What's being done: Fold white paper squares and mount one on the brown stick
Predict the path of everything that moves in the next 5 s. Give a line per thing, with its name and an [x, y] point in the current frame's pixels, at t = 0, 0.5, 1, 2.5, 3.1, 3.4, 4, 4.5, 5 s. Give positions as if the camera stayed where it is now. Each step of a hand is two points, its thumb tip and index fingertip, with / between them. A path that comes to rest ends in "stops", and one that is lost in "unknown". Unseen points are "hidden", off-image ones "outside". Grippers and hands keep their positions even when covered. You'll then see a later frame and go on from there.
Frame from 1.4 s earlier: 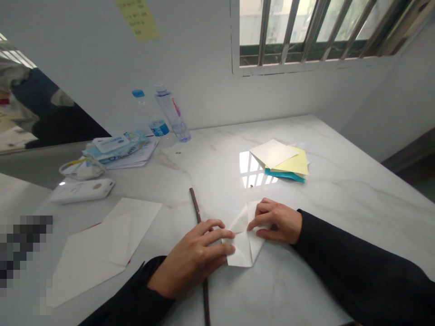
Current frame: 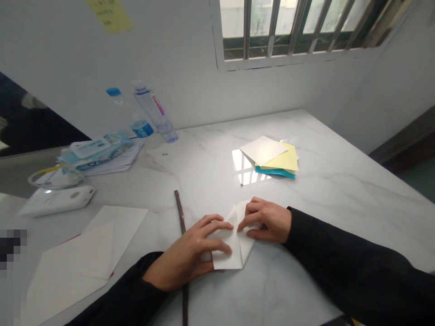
left hand: [219, 260]/[230, 258] [227, 258]/[229, 264] [231, 259]/[231, 265] [235, 242]/[239, 233] [232, 274]/[238, 258] [235, 262]/[241, 271] [240, 261]/[241, 270] [229, 265]/[234, 255] [215, 247]/[218, 252]

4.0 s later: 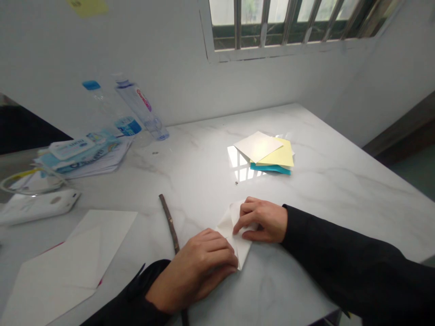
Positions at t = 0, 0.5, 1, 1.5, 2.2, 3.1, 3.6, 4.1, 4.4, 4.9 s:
brown stick: [179, 258] [179, 258] [179, 258] [179, 258] [182, 259] [187, 260] stops
left hand: [234, 264]/[236, 272] [223, 267]/[229, 257] [210, 249]/[212, 254] [215, 256]/[220, 259] [225, 248]/[222, 256] [228, 256]/[226, 261] [232, 243]/[226, 252] [231, 241]/[226, 246] stops
right hand: [243, 238]/[234, 235] [244, 238]/[234, 236] [244, 239]/[234, 237] [244, 239]/[234, 236] [243, 239]/[234, 236] [243, 259]/[234, 236] stops

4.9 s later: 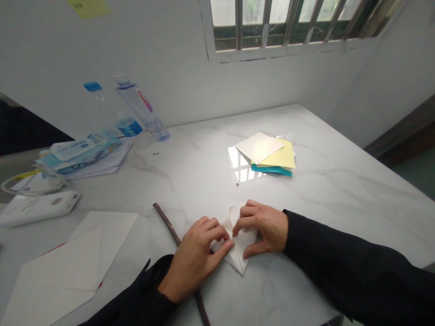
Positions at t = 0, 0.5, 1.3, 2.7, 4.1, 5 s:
left hand: [232, 241]/[228, 247] [231, 240]/[229, 246] [231, 241]/[232, 234] [228, 260]/[232, 269] [234, 257]/[226, 263] [234, 249]/[226, 259]
right hand: [243, 262]/[234, 238] [243, 264]/[231, 234] [240, 246]/[232, 232] [241, 246]/[235, 237] [244, 278]/[233, 237] [242, 267]/[232, 239]

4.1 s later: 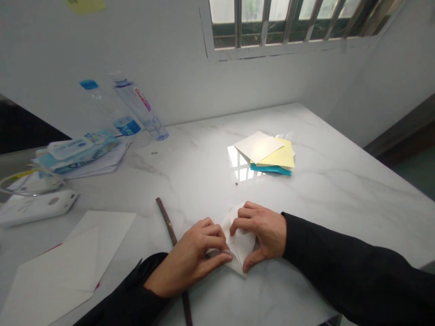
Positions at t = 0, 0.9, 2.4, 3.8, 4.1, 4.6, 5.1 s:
left hand: [233, 258]/[225, 263] [233, 249]/[224, 259] [231, 252]/[228, 247] [221, 261]/[233, 256] [221, 264]/[227, 253] [215, 258]/[218, 269] [216, 261]/[219, 270]
right hand: [243, 279]/[232, 237] [241, 267]/[231, 239] [239, 248]/[232, 240] stops

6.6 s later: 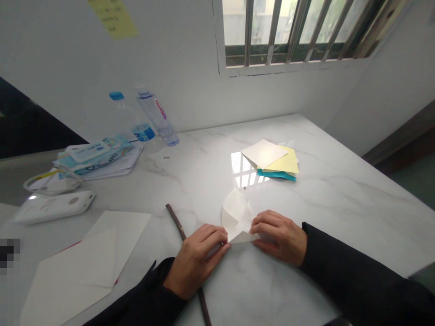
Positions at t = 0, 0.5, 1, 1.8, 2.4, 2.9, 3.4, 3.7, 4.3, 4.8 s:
white folded paper square: [239, 220] [238, 223] [240, 214] [242, 214] [240, 213] [238, 212] [238, 210] [238, 209] [239, 211] [240, 212]
left hand: [227, 244]/[231, 246] [227, 245]/[231, 241] [222, 237]/[226, 234] [226, 235]/[231, 231] [228, 237]/[232, 237] [224, 235]/[229, 235] [224, 235]/[227, 235] [223, 234]/[225, 235] [224, 237]/[228, 238] [224, 237]/[228, 229]
right hand: [256, 241]/[251, 235] [259, 235]/[258, 238] [261, 231]/[259, 234] [260, 232]/[258, 235] [260, 230]/[257, 226] [258, 232]/[255, 225] [258, 229]/[255, 225] [260, 228]/[255, 226] [259, 228]/[258, 231] [260, 227]/[259, 230]

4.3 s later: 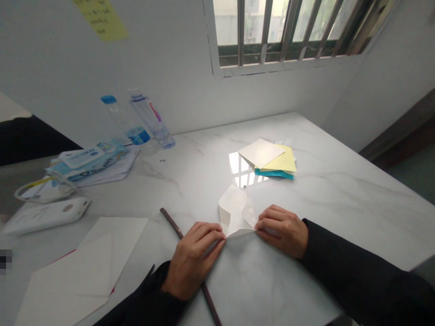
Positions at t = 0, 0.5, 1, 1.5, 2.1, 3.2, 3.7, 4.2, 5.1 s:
brown stick: [194, 264] [194, 264] [197, 265] [204, 263] [204, 256] stops
left hand: [223, 240]/[226, 241] [223, 240]/[226, 232] [224, 236]/[226, 237] [230, 232]/[229, 238] [228, 230]/[235, 217] [225, 231]/[240, 219] [231, 233]/[238, 217] [231, 232]/[237, 222] [229, 229]/[235, 221]
right hand: [258, 229]/[257, 233] [259, 228]/[258, 231] [259, 227]/[259, 229] [258, 225]/[260, 229] [257, 223]/[251, 216] [256, 232]/[244, 220] [256, 231]/[244, 220] [255, 231]/[244, 223] [255, 233]/[244, 219]

